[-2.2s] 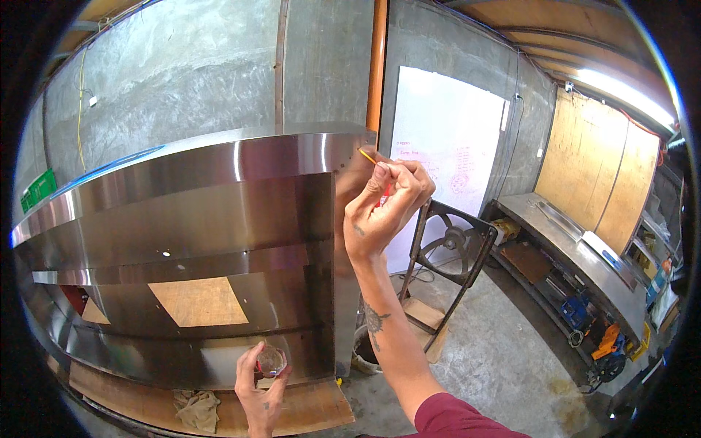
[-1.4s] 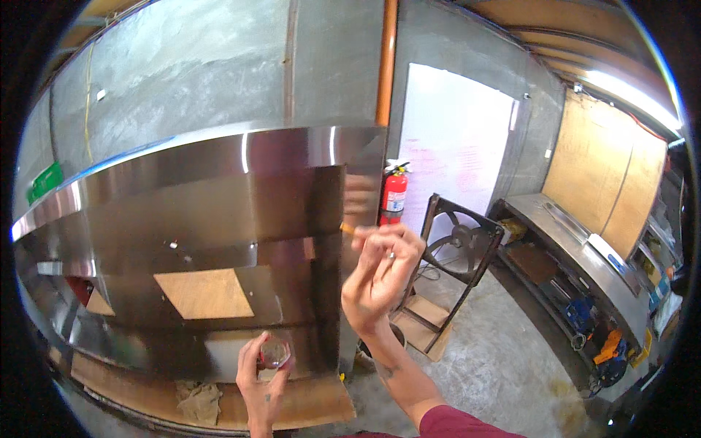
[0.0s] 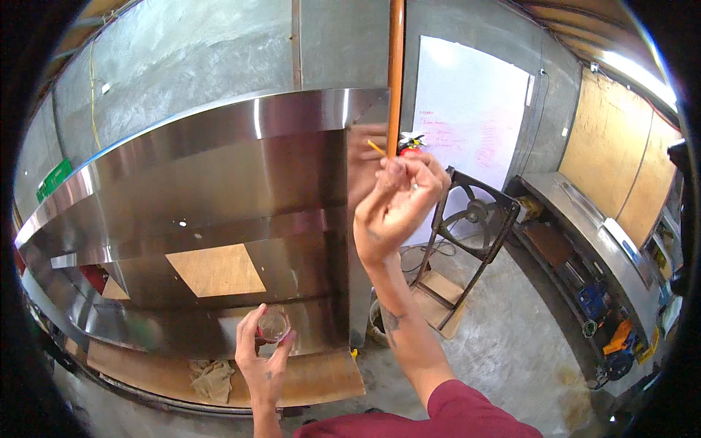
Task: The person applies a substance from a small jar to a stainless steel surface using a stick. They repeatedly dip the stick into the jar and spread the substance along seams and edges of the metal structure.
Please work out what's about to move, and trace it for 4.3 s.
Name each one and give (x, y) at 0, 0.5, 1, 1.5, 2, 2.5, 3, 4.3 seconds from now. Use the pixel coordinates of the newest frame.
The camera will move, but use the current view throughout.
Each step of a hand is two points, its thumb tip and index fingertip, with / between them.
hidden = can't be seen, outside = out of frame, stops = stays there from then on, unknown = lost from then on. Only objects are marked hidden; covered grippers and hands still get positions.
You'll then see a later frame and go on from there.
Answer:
thin yellow applicator stick: (379, 150) (378, 123) (375, 123) (347, 183) (274, 314) (318, 249) (379, 123) (366, 129)
right hand: (387, 164)/(398, 161) (379, 130)/(394, 132) (378, 129)/(391, 132) (360, 196)/(370, 194) (284, 318)/(282, 309) (324, 254)/(337, 250) (380, 133)/(395, 135) (371, 134)/(383, 138)

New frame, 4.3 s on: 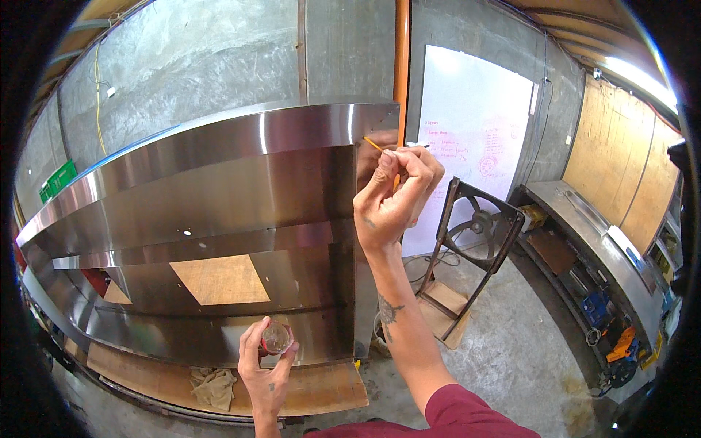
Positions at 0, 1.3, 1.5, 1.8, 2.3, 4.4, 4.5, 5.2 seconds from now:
small clear jar with red label: (276, 339) (283, 332) (286, 331) (280, 333) (273, 333) (277, 335) (279, 334) (321, 334)
thin yellow applicator stick: (376, 146) (289, 331) (297, 321) (366, 202) (369, 153) (353, 196) (344, 215) (329, 329)
left hand: (295, 348)/(267, 320) (298, 344)/(273, 310) (298, 342)/(272, 310) (296, 343)/(270, 313) (289, 341)/(263, 313) (293, 348)/(265, 319) (295, 347)/(267, 318) (334, 344)/(311, 315)
right hand: (381, 151)/(392, 154) (302, 335)/(291, 326) (310, 323)/(306, 317) (372, 212)/(382, 211) (379, 157)/(388, 158) (365, 199)/(373, 198) (355, 222)/(363, 221) (338, 330)/(341, 323)

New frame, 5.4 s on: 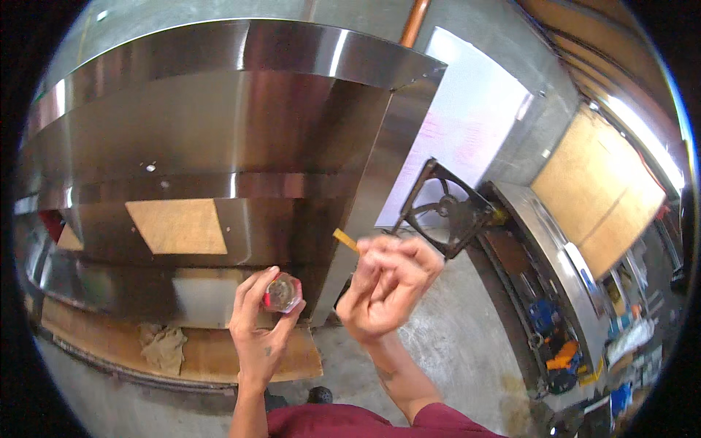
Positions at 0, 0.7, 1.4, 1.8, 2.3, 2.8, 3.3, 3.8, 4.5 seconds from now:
small clear jar with red label: (283, 293) (247, 295) (240, 297) (237, 295) (238, 295) (237, 292) (238, 293) (234, 292) (250, 303)
thin yellow applicator stick: (348, 242) (403, 112) (409, 109) (404, 105) (411, 105) (412, 111) (417, 111) (364, 153) (255, 300)
left hand: (297, 306)/(274, 270) (257, 313)/(244, 274) (250, 314)/(238, 278) (246, 313)/(236, 275) (246, 313)/(237, 275) (246, 310)/(236, 271) (246, 312)/(237, 273) (245, 311)/(233, 272) (251, 319)/(249, 284)
right hand: (355, 252)/(371, 250) (399, 122)/(415, 131) (399, 111)/(412, 123) (398, 114)/(408, 120) (406, 116)/(414, 123) (407, 123)/(419, 130) (411, 121)/(422, 128) (361, 178)/(376, 182) (257, 314)/(257, 303)

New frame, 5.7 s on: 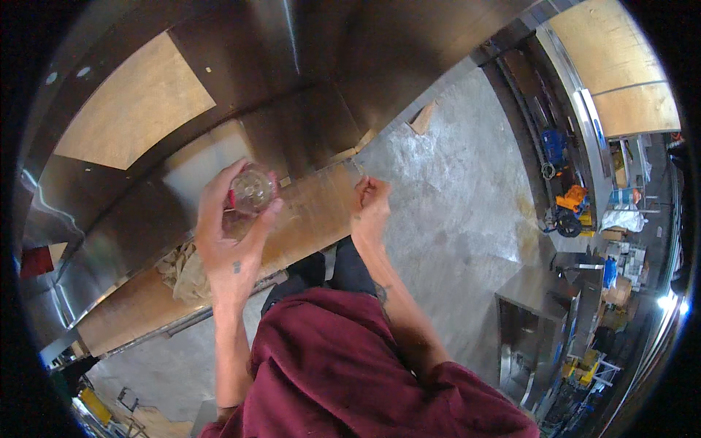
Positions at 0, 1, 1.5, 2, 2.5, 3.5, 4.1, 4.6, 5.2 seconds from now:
small clear jar with red label: (251, 192) (247, 216) (247, 217) (246, 216) (244, 214) (245, 213) (260, 208) (296, 205) (301, 210)
thin yellow applicator stick: (359, 170) (355, 156) (355, 155) (355, 155) (354, 155) (355, 154) (348, 167) (316, 212) (314, 216)
left hand: (268, 204)/(240, 164) (264, 228)/(233, 189) (266, 231)/(239, 193) (262, 229)/(232, 190) (265, 229)/(236, 190) (263, 226)/(233, 186) (278, 223)/(253, 183) (302, 223)/(295, 182) (306, 231)/(301, 189)
right hand: (362, 181)/(370, 182) (346, 163)/(355, 160) (351, 162)/(352, 161) (347, 165)/(355, 160) (347, 164)/(355, 158) (347, 162)/(354, 159) (342, 179)/(352, 176) (325, 223)/(332, 216) (322, 227)/(328, 219)

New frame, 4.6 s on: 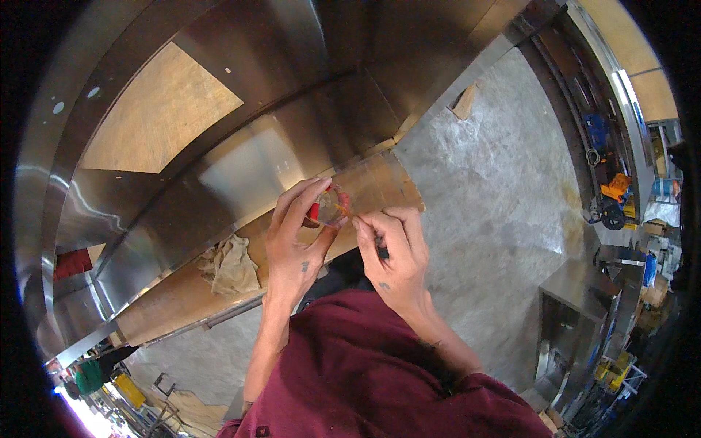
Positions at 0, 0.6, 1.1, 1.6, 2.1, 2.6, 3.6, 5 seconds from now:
small clear jar with red label: (328, 206) (333, 211) (313, 211) (302, 216) (299, 212) (298, 211) stops
thin yellow applicator stick: (348, 214) (345, 219) (404, 165) (397, 150) stops
left hand: (335, 224)/(325, 181) (340, 232)/(331, 189) (327, 225)/(306, 187) (316, 229)/(296, 193) (313, 226)/(293, 190) (313, 225)/(293, 188) (313, 221)/(292, 185) (318, 221)/(298, 185)
right hand: (358, 225)/(365, 218) (355, 229)/(361, 221) (411, 181)/(418, 182) (405, 157)/(406, 159) stops

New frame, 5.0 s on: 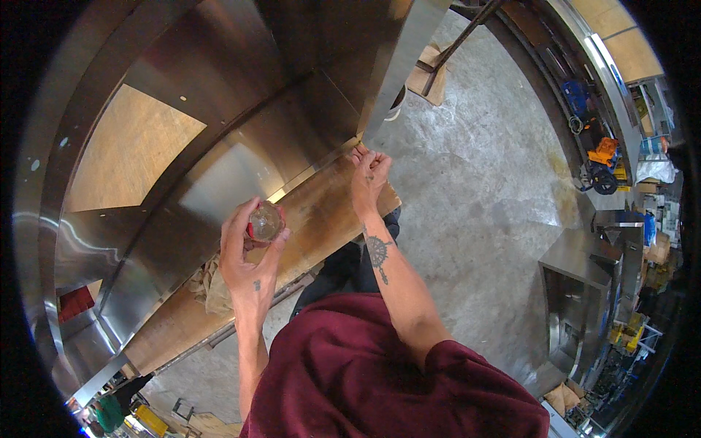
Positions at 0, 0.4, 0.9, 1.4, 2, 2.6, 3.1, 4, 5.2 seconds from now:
small clear jar with red label: (265, 222) (269, 223) (294, 216) (298, 223) (302, 228) (300, 223) (290, 222) (324, 219) (321, 231)
thin yellow applicator stick: (360, 147) (362, 146) (333, 217) (317, 236) (303, 231) (313, 220) (389, 157) (371, 145) (373, 149)
left hand: (282, 233)/(257, 200) (287, 234)/(259, 200) (310, 229)/(287, 193) (310, 238)/(293, 201) (309, 243)/(298, 204) (309, 240)/(296, 199) (303, 236)/(282, 199) (336, 235)/(321, 195) (333, 244)/(316, 204)
right hand: (371, 150)/(369, 152) (372, 152)/(370, 154) (348, 223)/(352, 217) (332, 244)/(334, 231) (315, 241)/(317, 228) (322, 229)/(323, 217) (401, 156)/(397, 155) (386, 145)/(382, 147) (384, 149)/(380, 151)

